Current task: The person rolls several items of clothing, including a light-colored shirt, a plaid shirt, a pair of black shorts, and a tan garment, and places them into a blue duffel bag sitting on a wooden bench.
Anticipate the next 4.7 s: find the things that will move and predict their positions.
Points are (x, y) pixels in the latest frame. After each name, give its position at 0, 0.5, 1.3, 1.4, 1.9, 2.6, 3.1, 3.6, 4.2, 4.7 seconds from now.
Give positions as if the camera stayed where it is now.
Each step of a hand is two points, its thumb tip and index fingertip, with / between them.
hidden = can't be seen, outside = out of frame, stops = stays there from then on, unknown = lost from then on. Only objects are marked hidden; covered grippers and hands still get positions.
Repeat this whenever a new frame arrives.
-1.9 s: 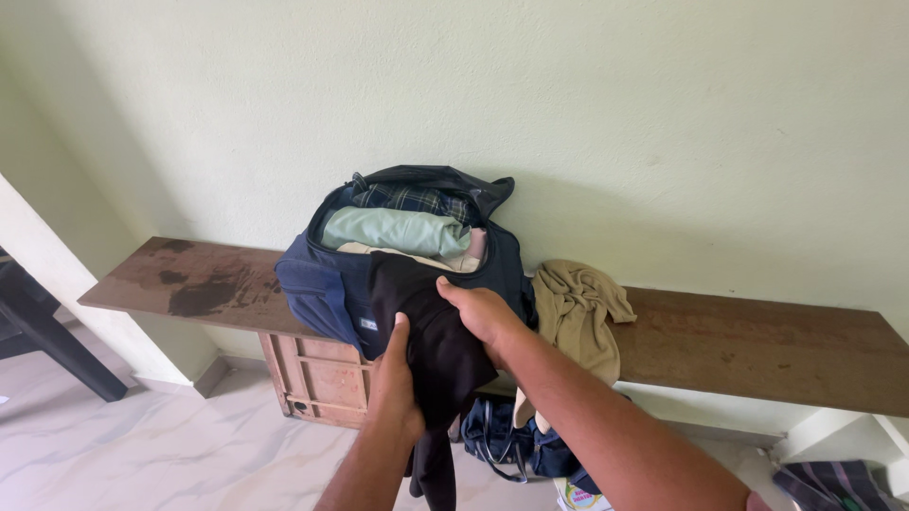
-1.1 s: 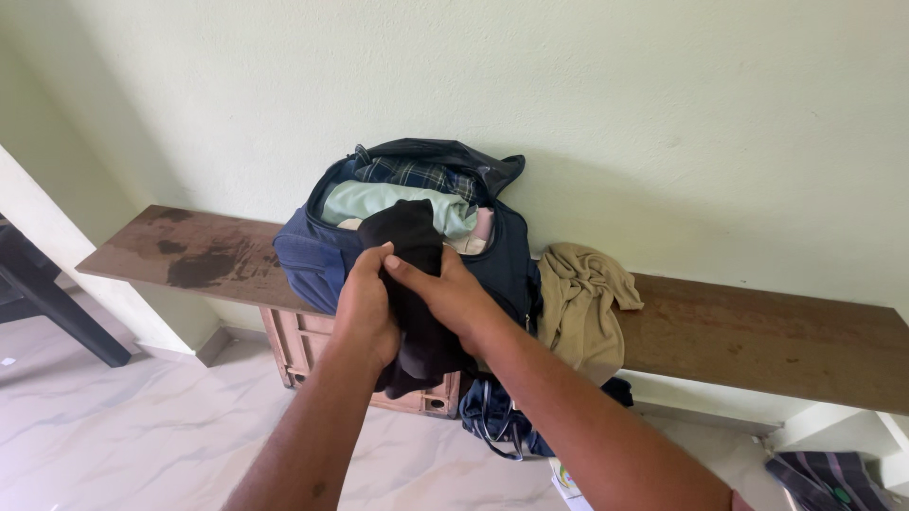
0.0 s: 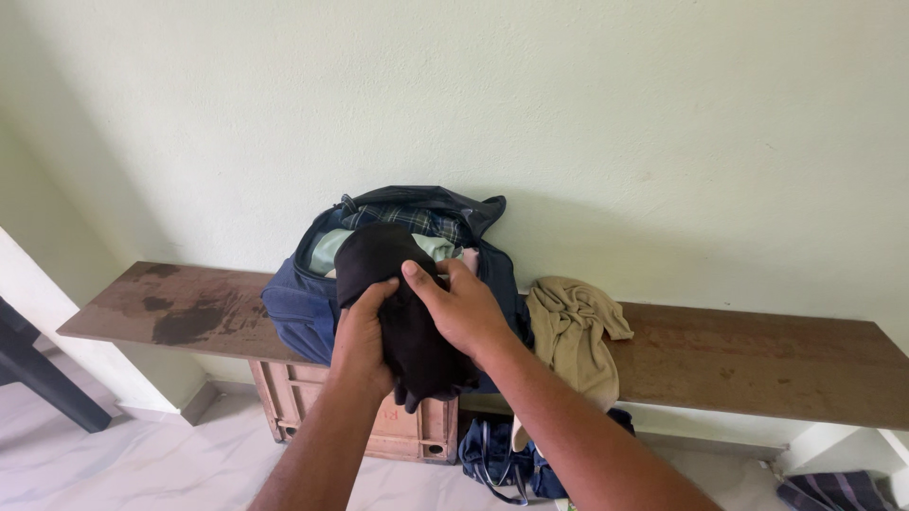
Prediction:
black shorts: (405, 312) (414, 298) (412, 276) (414, 276) (387, 236) (336, 279) (371, 306) (348, 279) (360, 287) (381, 279)
left hand: (389, 280)/(394, 277) (376, 260)/(420, 269) (379, 239)/(406, 242) (389, 234)/(401, 233) (375, 233)/(366, 248) (320, 293)/(321, 286) (328, 287)/(322, 279) (330, 288)/(321, 272) (333, 285)/(336, 275) (391, 267)/(379, 249)
right hand: (406, 266)/(433, 272) (428, 256)/(405, 270) (475, 215)/(417, 249) (442, 225)/(421, 241) (394, 235)/(408, 199) (365, 280)/(336, 244) (348, 293)/(333, 276) (357, 273)/(360, 259) (373, 272)/(372, 269) (443, 237)/(448, 240)

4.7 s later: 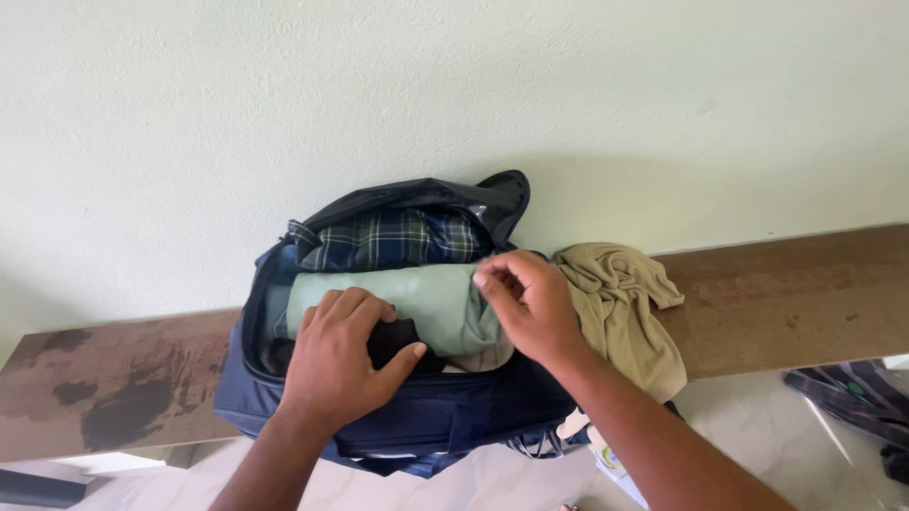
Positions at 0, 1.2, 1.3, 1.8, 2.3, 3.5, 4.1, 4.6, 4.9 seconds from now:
black shorts: (393, 342) (373, 339) stops
tan ribbed garment: (622, 315) (620, 334) (618, 333) (642, 327) (672, 306) outside outside outside outside
left hand: (416, 346)/(387, 319) (630, 302)/(623, 281) (627, 305)/(619, 286) (637, 287)/(626, 251) (643, 252)/(645, 241) (551, 492)/(528, 453) outside outside outside
right hand: (478, 277)/(482, 275) (642, 298)/(639, 283) (646, 299)/(643, 286) (669, 271)/(638, 264) (817, 235)/(692, 206) (573, 461)/(516, 392) (507, 445)/(472, 452) (496, 439)/(482, 442) (501, 382)/(494, 380)

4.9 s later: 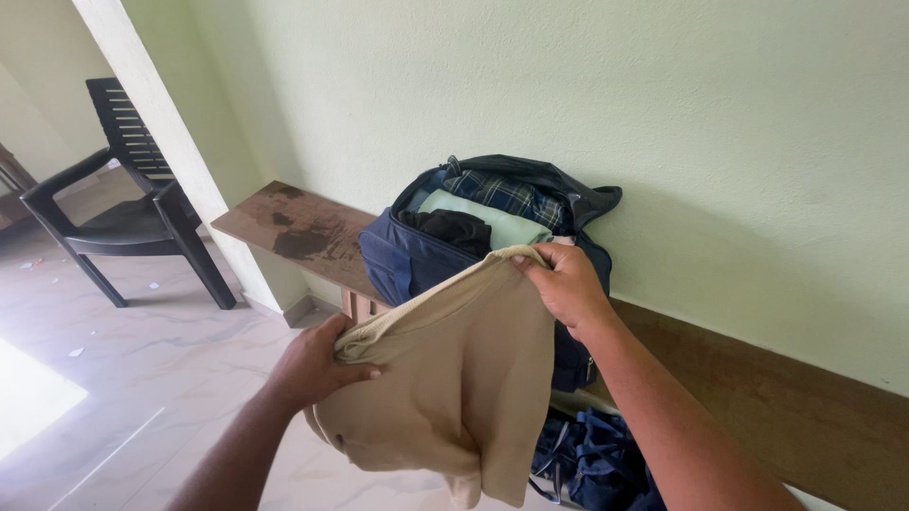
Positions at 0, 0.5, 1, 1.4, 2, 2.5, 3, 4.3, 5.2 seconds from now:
tan ribbed garment: (440, 373) (449, 379) (426, 386) (421, 380) (430, 398) (444, 372) (437, 379) (427, 366) (420, 376)
left hand: (371, 368)/(352, 333) (383, 303)/(391, 326) (433, 315)/(431, 323) (403, 314)/(416, 309) (425, 355)/(420, 319) (393, 376)/(392, 374) (400, 395)/(396, 374) (403, 321)/(415, 299) (433, 348)/(420, 333)
right hand: (512, 251)/(510, 260) (498, 280)/(491, 297) (439, 352)/(425, 352) (431, 333)/(412, 289) (411, 322)/(418, 305) (418, 308)/(425, 283) (428, 304)/(434, 277) (411, 279)/(398, 260) (424, 274)/(456, 224)

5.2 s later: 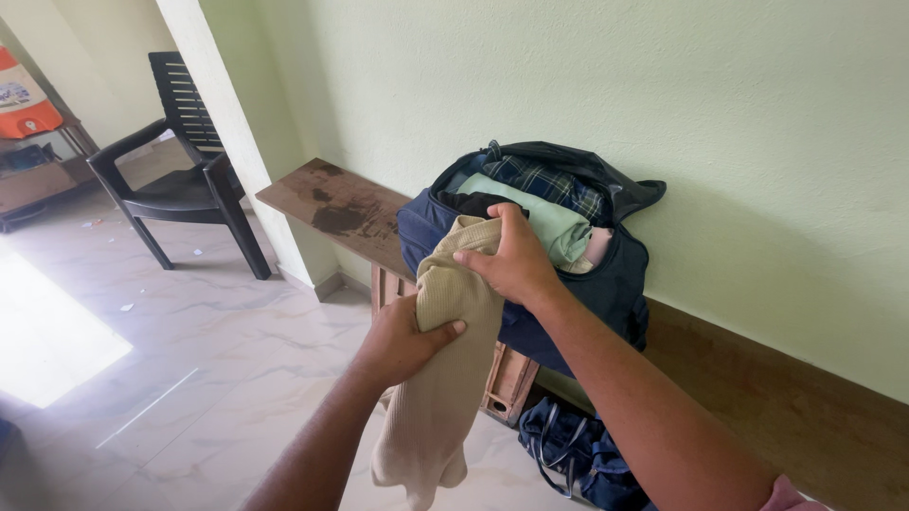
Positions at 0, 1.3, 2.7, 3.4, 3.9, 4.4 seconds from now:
tan ribbed garment: (446, 355) (428, 325) (434, 301) (447, 284) (438, 297) (445, 254)
left hand: (461, 327)/(449, 312) (377, 272)/(431, 276) (409, 277)/(429, 271) (416, 248)/(432, 262) (425, 261)/(414, 262) (415, 238)/(408, 253)
right hand: (457, 254)/(493, 206) (434, 261)/(415, 271) (446, 267)/(436, 276) (467, 258)/(439, 265) (464, 272)/(469, 264) (477, 250)/(475, 233)

